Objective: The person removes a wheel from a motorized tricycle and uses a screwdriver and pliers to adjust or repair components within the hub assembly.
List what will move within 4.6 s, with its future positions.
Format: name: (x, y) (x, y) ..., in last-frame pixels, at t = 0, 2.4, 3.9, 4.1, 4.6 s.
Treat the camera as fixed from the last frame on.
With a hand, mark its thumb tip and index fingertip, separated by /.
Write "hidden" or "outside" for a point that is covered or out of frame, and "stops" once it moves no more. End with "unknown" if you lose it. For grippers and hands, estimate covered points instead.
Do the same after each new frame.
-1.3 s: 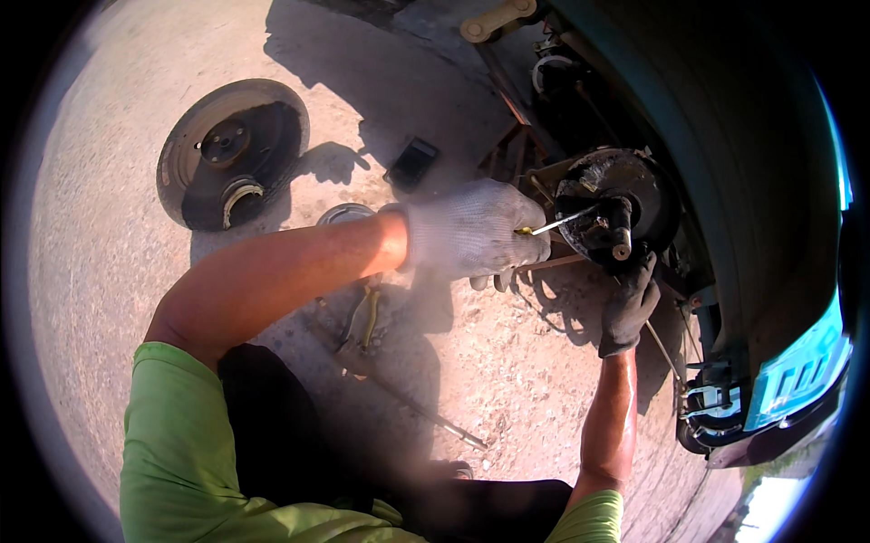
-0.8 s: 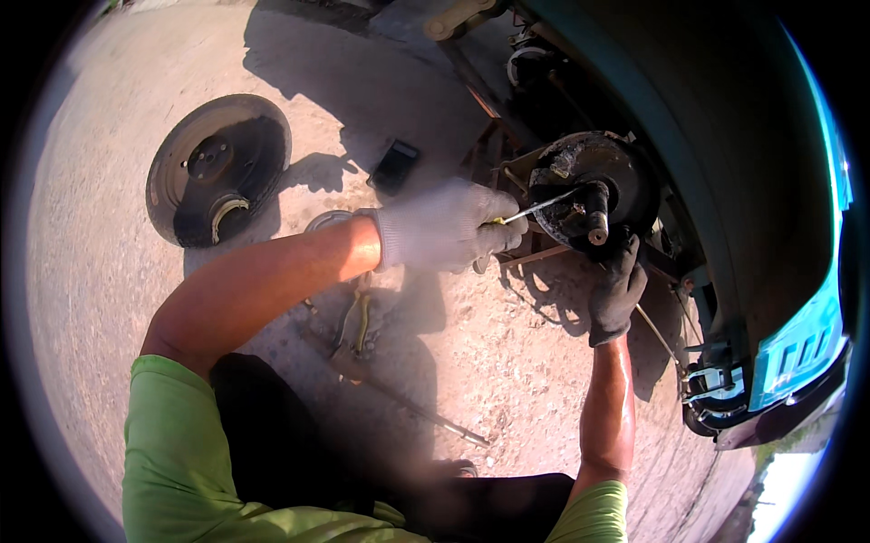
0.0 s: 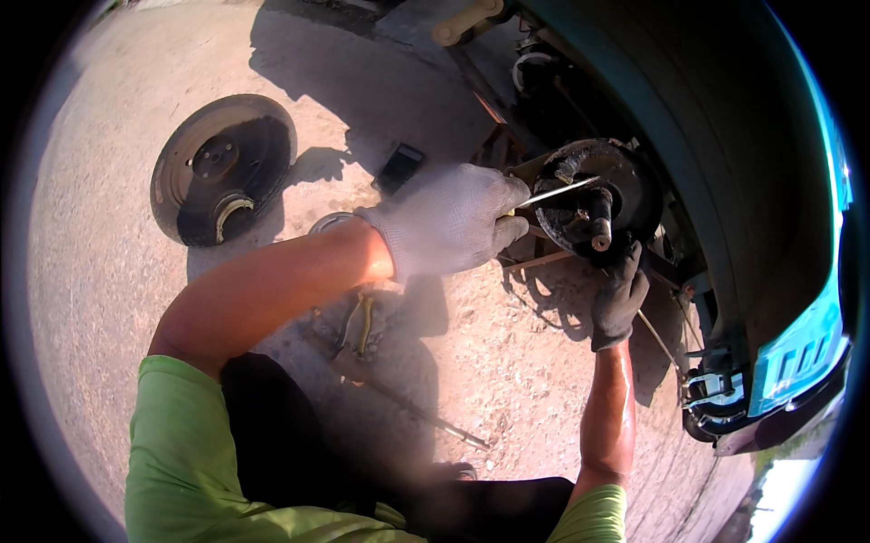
yellow and black handled screwdriver: (522, 205) (517, 244) (518, 252) (522, 242) (521, 238)
left hand: (516, 224)/(512, 211) (507, 268)/(498, 258) (521, 266)/(506, 271) (527, 257)/(514, 259) (532, 249)/(524, 250)

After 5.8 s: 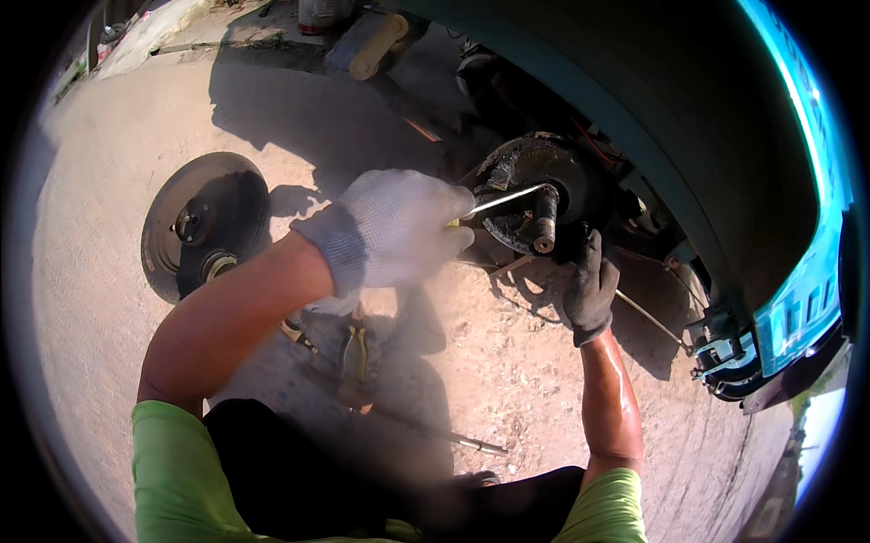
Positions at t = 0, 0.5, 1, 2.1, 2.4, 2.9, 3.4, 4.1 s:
yellow and black handled screwdriver: (472, 213) (490, 187) (446, 208) (470, 232) (477, 242) (475, 281) (471, 237) (440, 210)
left hand: (465, 233)/(455, 214) (475, 210)/(453, 192) (459, 234)/(442, 224) (467, 249)/(454, 253) (485, 256)/(476, 273) (482, 290)/(478, 291) (458, 269)/(468, 253) (413, 240)/(440, 224)
right hand: (589, 239)/(565, 236) (577, 233)/(555, 238) (567, 229)/(547, 225) (574, 230)/(556, 222) (576, 232)/(559, 216) (585, 235)/(577, 211) (588, 235)/(588, 204) (576, 239)/(583, 207)

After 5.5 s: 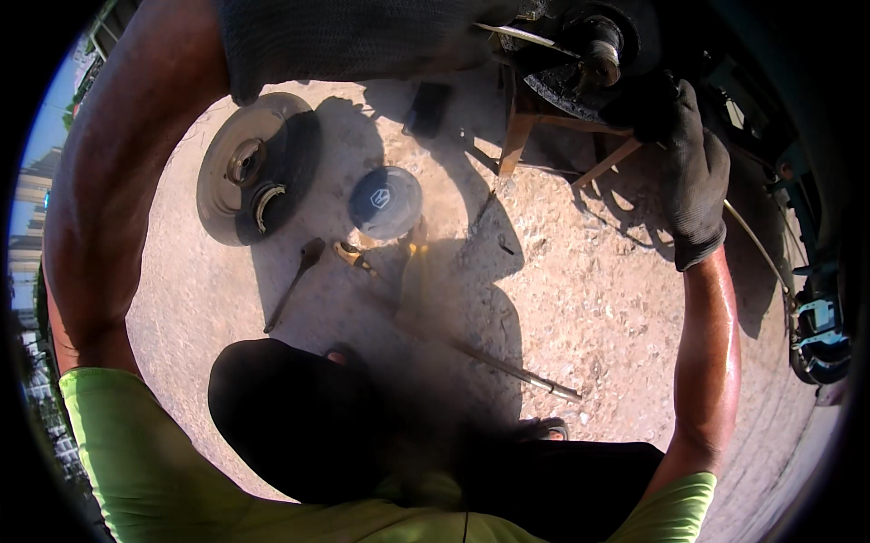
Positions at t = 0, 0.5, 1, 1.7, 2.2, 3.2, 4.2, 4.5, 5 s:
yellow and black handled screwdriver: (484, 27) (498, 36) (504, 98) (519, 83) (528, 69) (487, 139) (511, 143) (498, 157) (499, 159)
left hand: (502, 38)/(422, 32) (503, 53)/(429, 45) (480, 123)/(474, 95) (510, 114)/(513, 97) (498, 92)/(504, 87) (549, 103)/(524, 181) (564, 97)/(541, 168) (545, 102)/(542, 181) (545, 106)/(542, 186)

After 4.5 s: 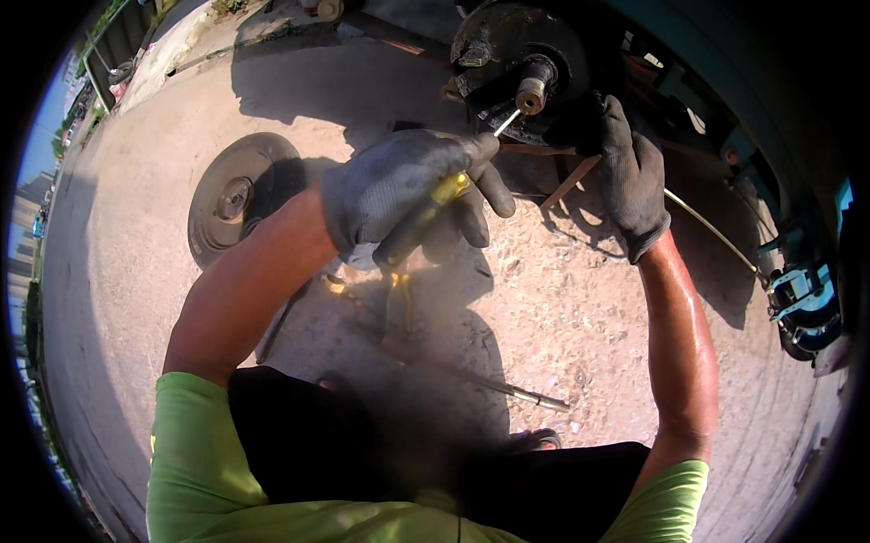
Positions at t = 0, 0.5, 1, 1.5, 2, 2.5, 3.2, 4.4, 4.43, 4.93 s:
yellow and black handled screwdriver: (455, 182) (453, 182) (474, 145) (458, 273) (429, 288) (434, 291) (423, 317) (514, 257) stops
left hand: (491, 133)/(497, 200) (490, 137)/(497, 204) (483, 149)/(478, 190) (458, 289)/(458, 286) (413, 301)/(425, 296) (425, 298)/(434, 297) (391, 315)/(390, 313) (336, 267)/(342, 273) (307, 279)/(312, 282) outside
right hand: (601, 115)/(596, 101) (599, 115)/(595, 100) (603, 113)/(597, 99) (607, 122)/(603, 100) (609, 115)/(600, 105) (606, 120)/(603, 95) (625, 121)/(622, 89) (645, 171)/(626, 176) (634, 178)/(615, 185) (577, 541)/(560, 537)

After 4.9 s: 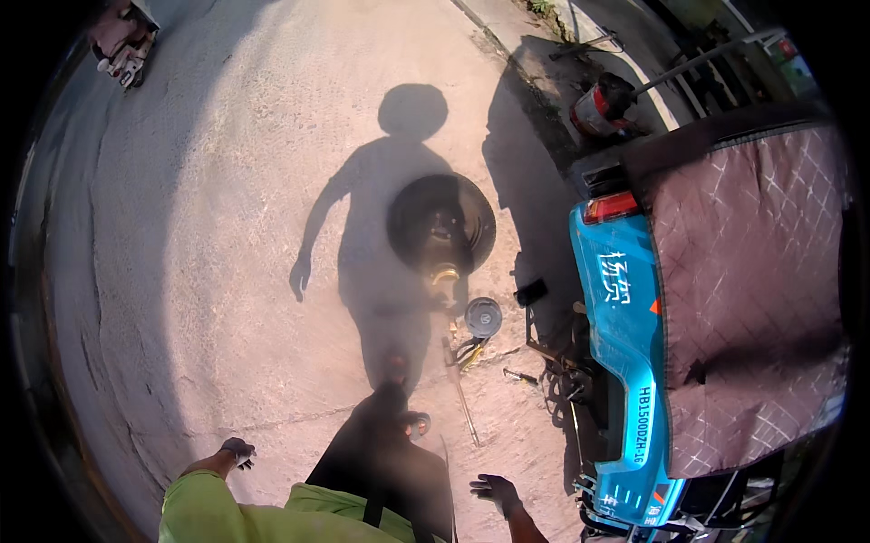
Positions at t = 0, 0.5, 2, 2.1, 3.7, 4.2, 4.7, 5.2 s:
left hand: (257, 447)/(256, 457) (224, 399)/(226, 410) outside outside (653, 51)/(652, 54) (710, 108)/(710, 110) (710, 124)/(708, 125) (713, 122)/(711, 123)
right hand: (492, 477)/(481, 476) (470, 453)/(455, 453) (549, 109)/(535, 110) (555, 108)/(541, 108) (699, 79)/(693, 76) (703, 81)/(698, 77) (710, 83)/(705, 80) (718, 89)/(713, 86)

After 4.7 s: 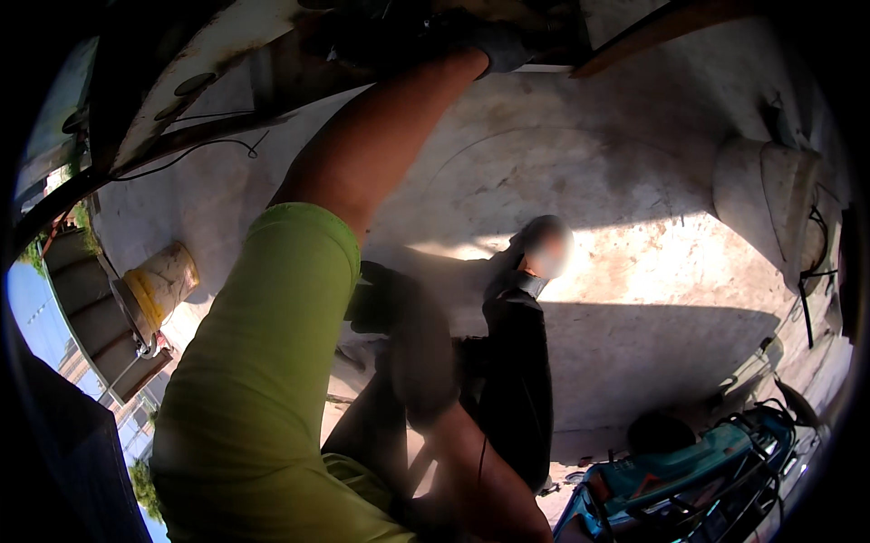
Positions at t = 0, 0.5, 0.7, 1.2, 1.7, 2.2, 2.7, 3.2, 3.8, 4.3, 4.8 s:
thin metal rod: hidden hidden hidden hidden hidden hidden (493, 280) hidden hidden hidden outside
small metal pin: hidden hidden hidden hidden hidden hidden hidden (478, 46) (366, 524) outside outside
left hand: (537, 48)/(530, 39) (519, 2)/outside (524, 1)/outside (505, 8)/(505, 5) (453, 71)/(470, 79) (508, 175)/(520, 196) outside (461, 43)/(488, 48) (355, 518)/(374, 522) (374, 540)/(373, 533) outside
right hand: (397, 284)/(371, 270) (457, 300)/(420, 282) (468, 290)/(428, 272) (415, 295)/(379, 286) (424, 287)/(413, 261) (479, 296)/(478, 266) (518, 325)/(514, 290) (486, 323)/(477, 300) outside/(387, 529) (384, 540)/(382, 529) outside

